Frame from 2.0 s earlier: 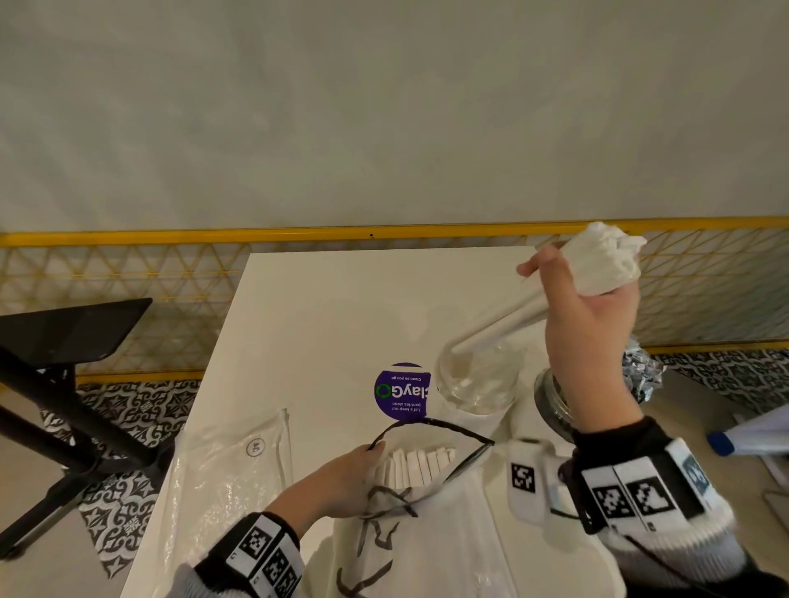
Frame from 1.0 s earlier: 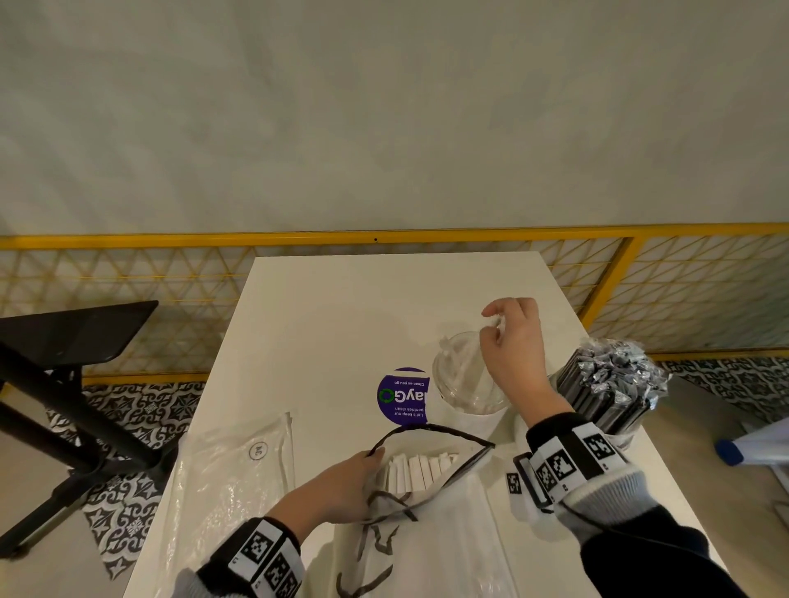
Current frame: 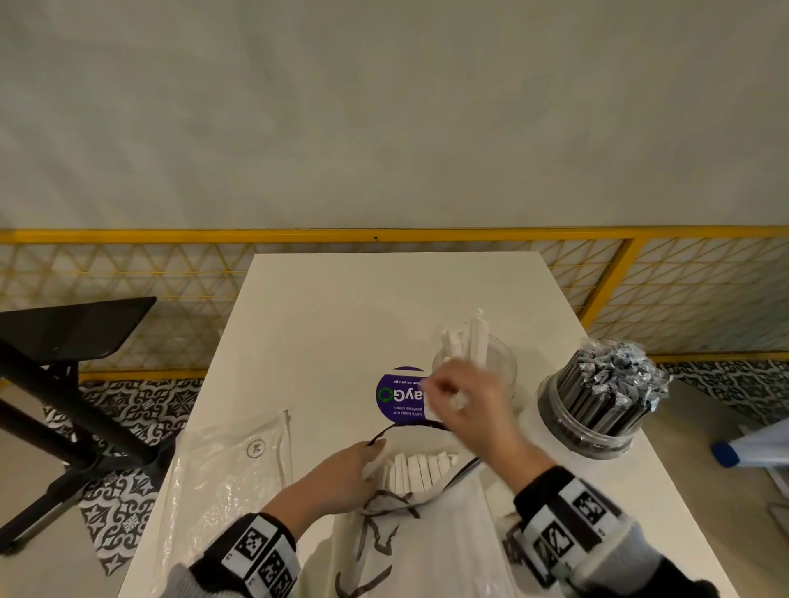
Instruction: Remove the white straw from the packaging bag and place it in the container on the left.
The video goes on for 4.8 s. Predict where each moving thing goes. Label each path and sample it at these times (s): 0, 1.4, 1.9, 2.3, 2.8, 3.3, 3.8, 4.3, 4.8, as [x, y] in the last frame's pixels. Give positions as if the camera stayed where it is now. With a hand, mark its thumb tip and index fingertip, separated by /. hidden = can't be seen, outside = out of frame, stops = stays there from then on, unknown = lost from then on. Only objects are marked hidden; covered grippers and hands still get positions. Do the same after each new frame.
frosted Dazy packaging bag with black zipper: [425, 533] [404, 545] [422, 538] [427, 541] [415, 549] [410, 557] [405, 556] [400, 562] [408, 557]
bunch of white paper-wrapped straws: hidden [406, 452] [554, 291] [478, 360] hidden hidden hidden hidden hidden
bunch of white paper-wrapped straws: hidden hidden hidden hidden hidden [409, 476] [399, 474] [397, 481] [384, 472]
left hand: [375, 477]/[385, 431] [363, 511]/[383, 440] [356, 502]/[382, 444] [361, 502]/[379, 435] [367, 501]/[389, 433] [369, 510]/[394, 444] [376, 506]/[395, 443] [370, 508]/[393, 444] [363, 507]/[383, 454]
right hand: [424, 377]/[425, 383] [382, 420]/[393, 403] [563, 219]/[609, 202] [449, 352]/[471, 325] [405, 466]/[434, 463] [403, 489]/[421, 479] [388, 487]/[394, 465] [389, 491]/[403, 472] [372, 486]/[375, 470]

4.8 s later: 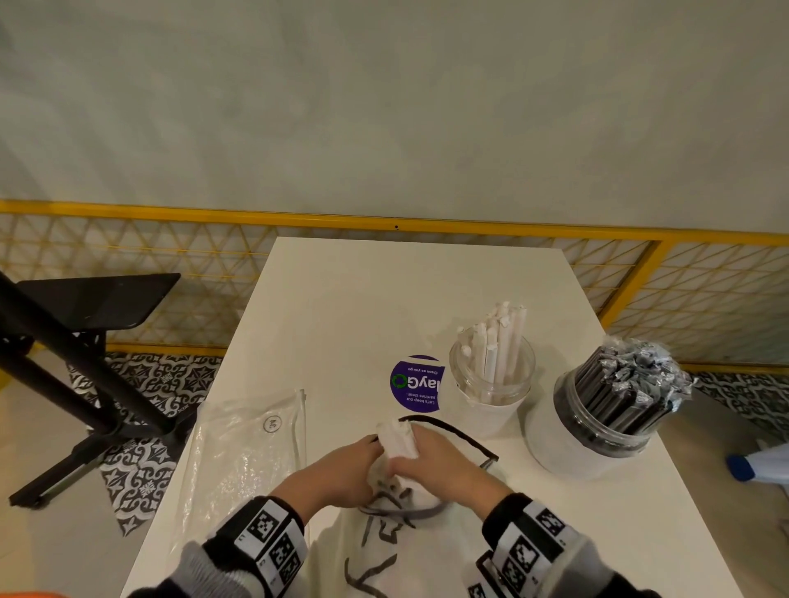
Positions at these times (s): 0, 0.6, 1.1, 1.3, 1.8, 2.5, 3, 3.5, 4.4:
frosted Dazy packaging bag with black zipper: [417, 538] [431, 530] [429, 525] [431, 526] [413, 530] [408, 534] [414, 534] [428, 524] [428, 524]
bunch of white paper-wrapped straws: [397, 454] [586, 268] [505, 345] hidden hidden hidden hidden hidden hidden
bunch of white paper-wrapped straws: hidden hidden hidden hidden hidden [399, 470] [423, 442] [543, 290] hidden
left hand: [375, 486]/[396, 437] [372, 487]/[394, 431] [368, 483]/[391, 428] [373, 482]/[391, 428] [378, 490]/[383, 429] [377, 493]/[386, 432] [375, 485]/[377, 421] [374, 492]/[382, 436] [370, 492]/[377, 430]
right hand: [385, 466]/[388, 451] [584, 218]/[573, 225] [489, 334]/[512, 308] [478, 308]/[482, 276] [399, 418]/[405, 430] [399, 468]/[413, 462] [396, 413]/[409, 389] [549, 235]/[576, 216] [481, 340]/[476, 313]

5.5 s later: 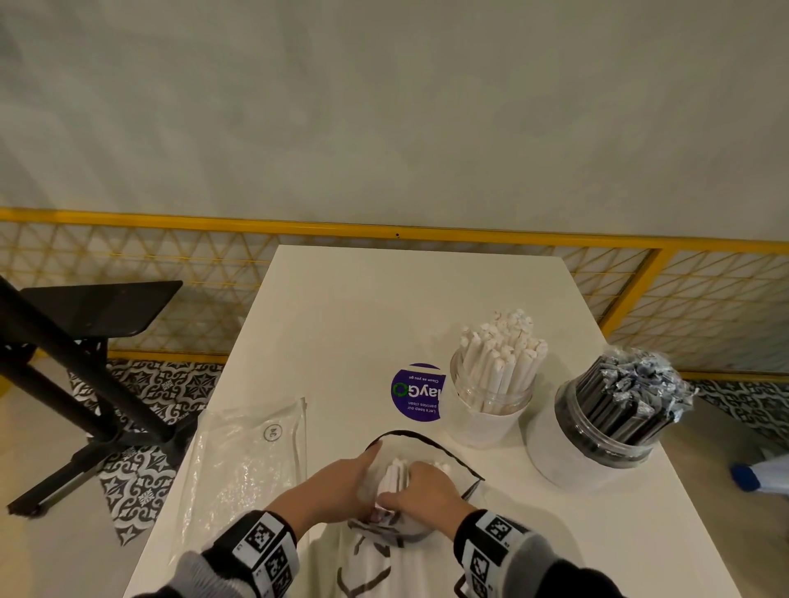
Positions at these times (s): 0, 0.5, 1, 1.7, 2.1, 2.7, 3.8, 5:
frosted Dazy packaging bag with black zipper: [409, 549] [411, 547] [423, 538] [423, 540] [425, 542] [428, 538] [396, 541] [424, 516]
bunch of white paper-wrapped straws: [394, 485] [414, 477] [480, 362] [539, 318] [532, 317] hidden hidden hidden
bunch of white paper-wrapped straws: hidden hidden hidden hidden hidden hidden [395, 484] [471, 400]
left hand: [376, 508]/[382, 432] [384, 510]/[377, 438] [379, 512]/[374, 440] [376, 511]/[372, 441] [376, 512]/[372, 442] [389, 497]/[372, 453] [395, 488]/[404, 422] [353, 474]/[380, 446]
right hand: [379, 498]/[400, 485] [395, 462]/[399, 450] [485, 306]/[491, 303] [553, 264]/[562, 241] [536, 266]/[548, 240] [481, 313]/[496, 279] [387, 499]/[391, 501] [483, 341]/[484, 335]

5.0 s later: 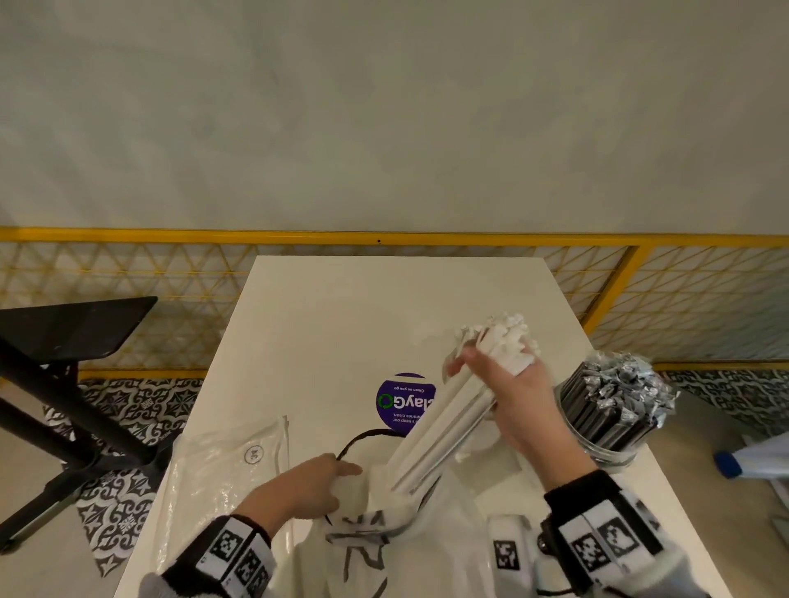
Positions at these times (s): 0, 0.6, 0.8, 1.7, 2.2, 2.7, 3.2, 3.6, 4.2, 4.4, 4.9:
frosted Dazy packaging bag with black zipper: [409, 543] [492, 480] stops
bunch of white paper-wrapped straws: [454, 417] [564, 335] [576, 340] [551, 333] [540, 323] [550, 323] [528, 344] [522, 352] [525, 362] [524, 362] hidden
left hand: [338, 495]/[366, 463] [494, 363]/[482, 314] [502, 383]/[494, 308] [502, 402]/[485, 320] [532, 412]/[477, 312] [533, 405]/[486, 334] [534, 407]/[489, 330] [533, 409]/[495, 328] [527, 409]/[492, 322] [508, 391]/[495, 337] [491, 314]/[505, 305]
right hand: [463, 355]/[465, 348] [563, 291]/[580, 274] [581, 296]/[598, 277] [534, 286]/[555, 262] [521, 260]/[537, 246] [544, 275]/[564, 262] [503, 317]/[520, 298] [490, 328]/[543, 261] [552, 308]/[550, 278] [557, 300]/[541, 287] [502, 361]/[527, 315]

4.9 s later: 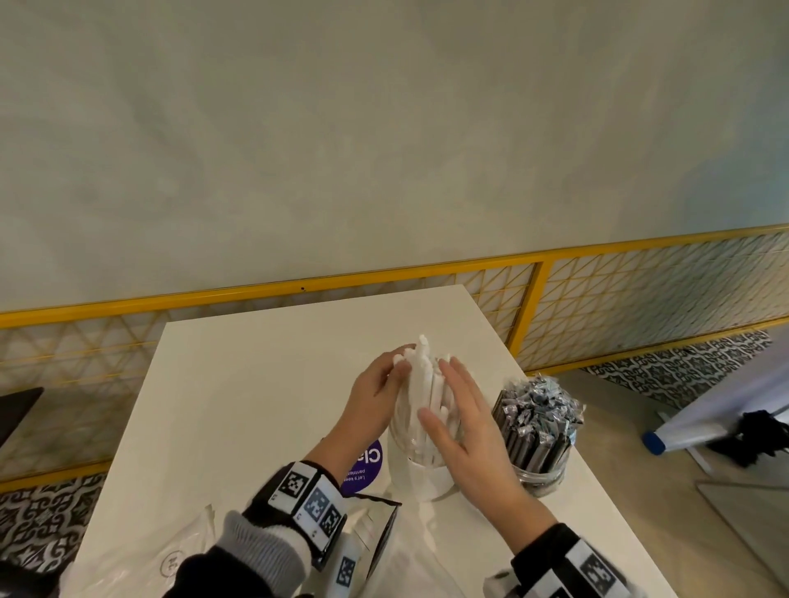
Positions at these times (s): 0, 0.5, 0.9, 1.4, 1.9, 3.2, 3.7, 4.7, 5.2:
frosted Dazy packaging bag with black zipper: [404, 561] [404, 561] [404, 561] outside outside [410, 590] [410, 590] [410, 590] outside
bunch of white paper-wrapped straws: hidden hidden hidden hidden [365, 540] [483, 398] [472, 369] hidden hidden
left hand: [407, 359]/[419, 348] [448, 382]/[427, 336] [421, 374]/[432, 350] [352, 490]/[342, 495] [300, 539]/[343, 495] [339, 492]/[345, 482] [449, 445]/[430, 367] [444, 426]/[431, 376] [356, 588]/[343, 568]
right hand: [419, 409]/[437, 358] [413, 417]/[469, 349] [431, 388]/[431, 348] [358, 522]/[346, 517] [372, 549]/[391, 526] [478, 345]/[492, 352] [447, 340]/[467, 337] [412, 413]/[417, 379] [392, 586]/[409, 524]

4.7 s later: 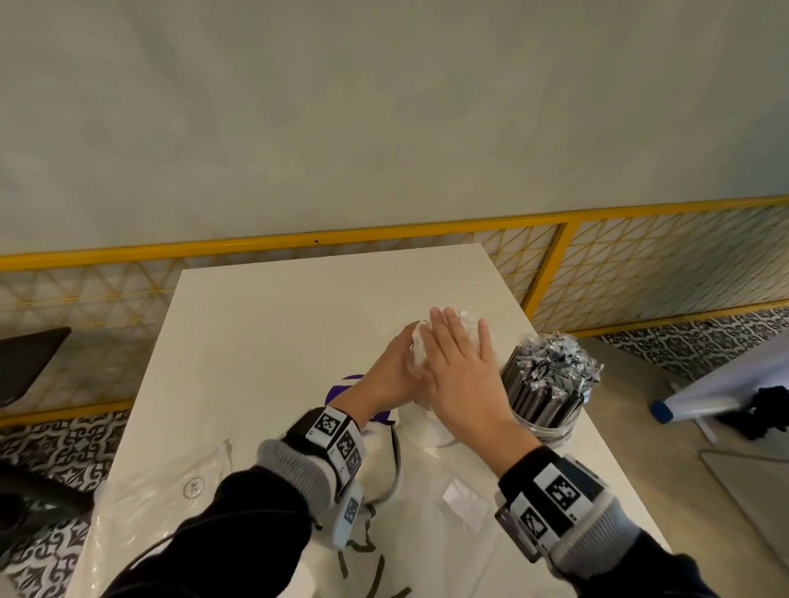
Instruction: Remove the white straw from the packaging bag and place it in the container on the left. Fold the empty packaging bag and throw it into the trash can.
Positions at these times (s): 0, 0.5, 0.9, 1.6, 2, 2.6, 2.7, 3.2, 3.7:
frosted Dazy packaging bag with black zipper: [413, 533] [379, 548] [354, 576] [350, 574] [355, 564] [302, 549] [253, 552] [183, 596] outside
left hand: [453, 378]/[443, 329] [361, 520]/[351, 502] [257, 582]/[240, 566] [237, 454]/[220, 464] [274, 534]/[258, 539] [221, 490]/[211, 493] [169, 500]/[158, 497] [257, 578]/[243, 559] [76, 597]/[80, 594]
right hand: [422, 364]/[429, 331] [395, 519]/[414, 467] outside/[432, 492] outside/[428, 507] [444, 568]/[467, 549] [414, 543]/[418, 470] [383, 528]/[391, 459] [225, 562]/[243, 470] outside/[56, 596]

